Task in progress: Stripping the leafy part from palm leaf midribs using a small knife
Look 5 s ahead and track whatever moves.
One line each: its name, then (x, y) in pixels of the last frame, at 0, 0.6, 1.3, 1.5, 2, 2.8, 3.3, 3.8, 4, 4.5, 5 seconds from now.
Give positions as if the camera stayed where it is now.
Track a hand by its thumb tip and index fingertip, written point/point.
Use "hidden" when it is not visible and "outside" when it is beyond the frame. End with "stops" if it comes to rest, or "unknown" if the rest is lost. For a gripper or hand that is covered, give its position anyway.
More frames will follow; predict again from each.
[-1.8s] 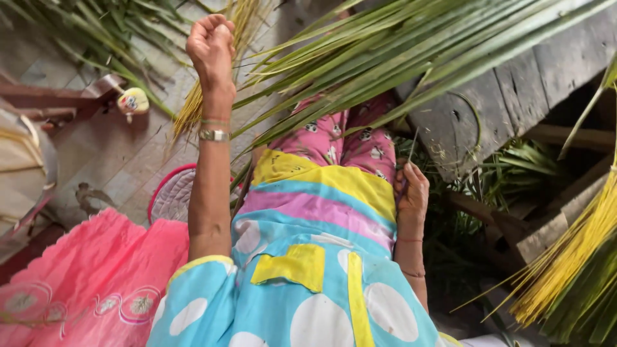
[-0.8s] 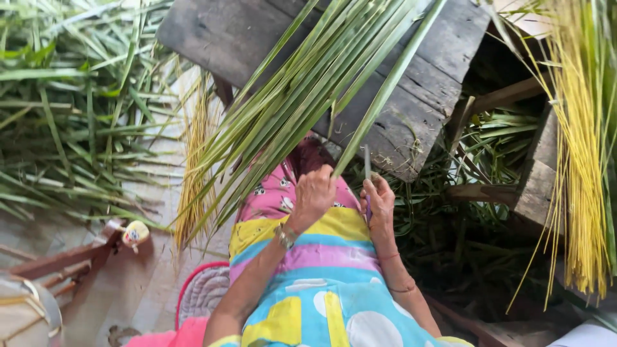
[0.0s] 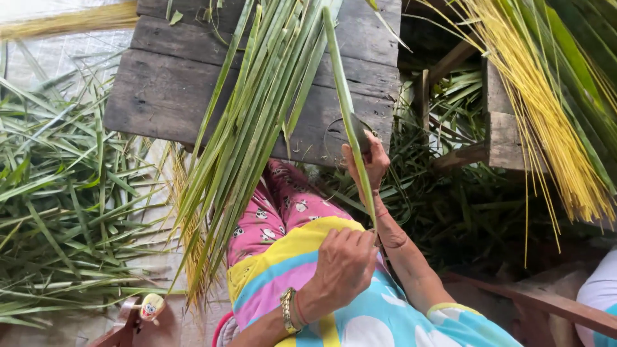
small knife with purple handle: (361, 137) (444, 180) (466, 176) (397, 157) (334, 203) (332, 208) (330, 194) (367, 143) (393, 125) (441, 112) (493, 149)
single palm leaflet and its midrib: (345, 101) (441, 135) (427, 144) (386, 88) (371, 107) (352, 122) (355, 122) (374, 127) (373, 135) (355, 144) (347, 150)
left hand: (377, 249)/(371, 246) (350, 174)/(346, 145) (262, 165)/(270, 166) (287, 183)/(291, 182) (306, 194)/(307, 196) (306, 198)/(308, 203) (311, 200)/(310, 194) (302, 220)/(300, 220) (281, 230)/(277, 236) (223, 238)/(229, 245) (236, 224)/(241, 238)
right hand: (347, 146)/(363, 133) (466, 158)/(464, 173) (483, 144)/(473, 154) (393, 166)/(396, 164) (338, 214)/(340, 204) (334, 216)/(335, 207) (328, 200)/(329, 186) (364, 149)/(369, 138) (388, 126)/(397, 118) (436, 116)/(444, 108) (500, 142)/(492, 133)

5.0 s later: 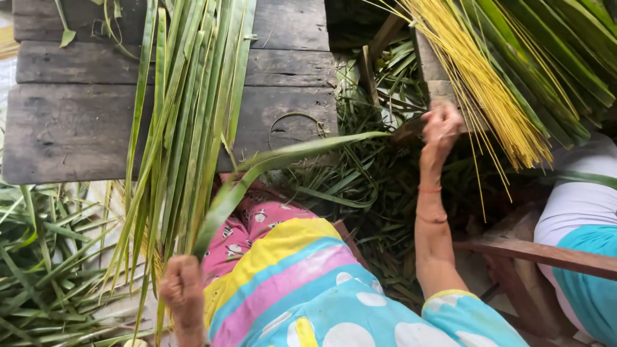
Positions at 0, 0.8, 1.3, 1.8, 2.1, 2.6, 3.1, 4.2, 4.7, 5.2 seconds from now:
small knife with purple handle: (434, 120) (311, 204) (314, 208) (317, 208) (319, 204) (339, 195) (361, 179) (286, 220) (305, 203) (299, 201)
single palm leaflet and its midrib: (289, 154) (320, 78) (357, 98) (378, 114) (386, 119) (349, 128) (317, 151) (289, 176) (299, 174) (302, 165)
curled green leaf strip: hidden (312, 148) (312, 150) (314, 150) (317, 149) (312, 158) (326, 174) hidden hidden hidden
left hand: (188, 258)/(197, 271) (282, 217)/(284, 213) (289, 221)/(287, 218) (294, 216)/(292, 215) (296, 216)/(296, 216) (305, 217)/(307, 218) (293, 222)/(298, 222) (275, 218)/(279, 216) (283, 232)/(285, 235) (279, 203)/(282, 204)
right hand: (439, 113)/(430, 105) (294, 215)/(296, 215) (299, 212)/(304, 218) (302, 208)/(306, 211) (303, 208)/(308, 210) (321, 199)/(328, 202) (350, 182)/(361, 181) (290, 227)/(284, 209) (302, 205)/(298, 191) (296, 202)/(293, 189)

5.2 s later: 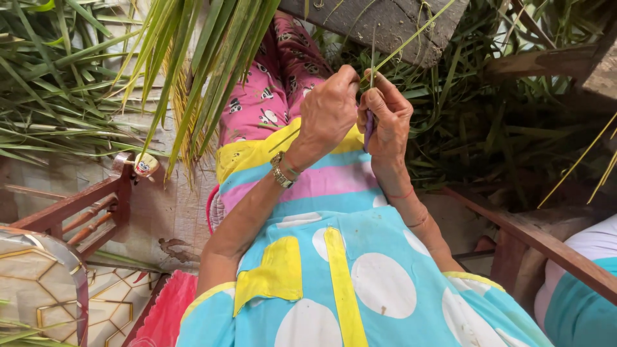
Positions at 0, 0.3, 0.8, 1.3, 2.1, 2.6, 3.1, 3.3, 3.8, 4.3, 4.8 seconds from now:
small knife with purple handle: (371, 92) (361, 92) (383, 95) (373, 90) (367, 90) (373, 94) (365, 94) (375, 95) (504, 46) (520, 37) (412, 80)
single palm leaflet and its midrib: (405, 43) (390, 56) (392, 61) (394, 54) (375, 67) (369, 79) (362, 81) (367, 87) (356, 71) (353, 55) (423, 56)
left hand: (350, 84)/(354, 87) (339, 96)/(343, 98) (311, 123)/(314, 128) (354, 84)/(348, 84) (339, 96)/(340, 99) (319, 123)/(315, 130) (345, 98)/(345, 97) (343, 108)/(343, 112) (309, 112)/(312, 114) (336, 75)/(337, 81) (356, 99)/(357, 100)
right hand: (368, 91)/(370, 73) (359, 101)/(362, 80) (387, 80)/(382, 65) (373, 86)/(371, 70) (365, 90)/(365, 75) (372, 91)/(369, 76) (361, 96)/(362, 80) (371, 95)/(368, 81) (521, 24)/(531, 10) (515, 51)/(552, 23) (404, 79)/(402, 56)

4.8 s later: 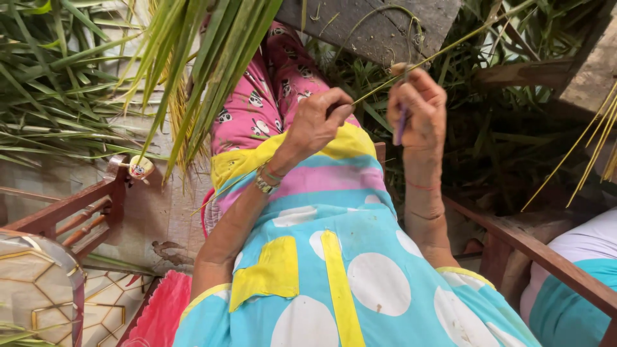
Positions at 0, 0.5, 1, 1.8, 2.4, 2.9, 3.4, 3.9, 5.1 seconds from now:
small knife with purple handle: (405, 89) (527, 82) (506, 50) (325, 75) (320, 77) (319, 78) (326, 74) (327, 85) (360, 56)
single palm leaflet and its midrib: (415, 67) (438, 78) (396, 39) (362, 9) outside outside (356, 2) outside (383, 8)
left hand: (352, 106)/(353, 107) (277, 146)/(281, 149) (274, 123)/(283, 121) (320, 77)/(324, 77) (315, 78)/(321, 77) (315, 95)/(318, 96) (295, 107)/(300, 109) (311, 84)/(315, 85) (294, 103)/(297, 103)
right hand: (397, 88)/(395, 67) (554, 47)/(546, 30) (530, 10)/(515, 1) (329, 84)/(324, 67) (324, 88)/(324, 74) (322, 86)/(322, 76) (323, 82)/(323, 72) (325, 87)/(324, 74) (356, 56)/(354, 43)

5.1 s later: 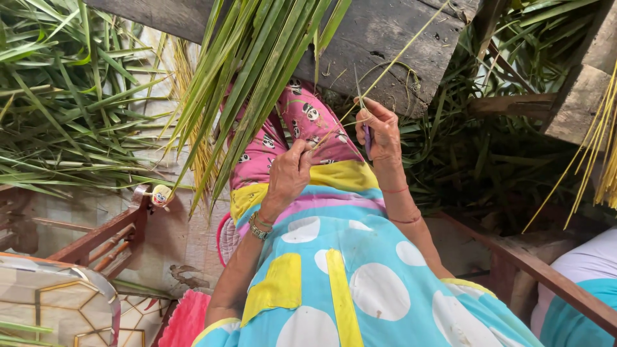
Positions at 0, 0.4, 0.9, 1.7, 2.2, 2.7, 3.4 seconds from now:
small knife with purple handle: (363, 111) (355, 111) (386, 111) (384, 113) (393, 120) (404, 113) (428, 105)
single palm leaflet and its midrib: (381, 77) (381, 75) (410, 71) (390, 99) (379, 118) (361, 132) (339, 147)
left hand: (309, 154)/(312, 153) (327, 125)/(331, 124) (333, 139)/(336, 142) (349, 129)/(351, 130) (345, 144)/(347, 145) (323, 160)/(326, 162) (300, 173)/(303, 178)
right hand: (360, 111)/(358, 100) (351, 116)/(350, 102) (384, 105)/(382, 89) (379, 118)/(380, 101) (390, 117)/(390, 101) (404, 110)/(401, 97) (429, 99)/(429, 87)

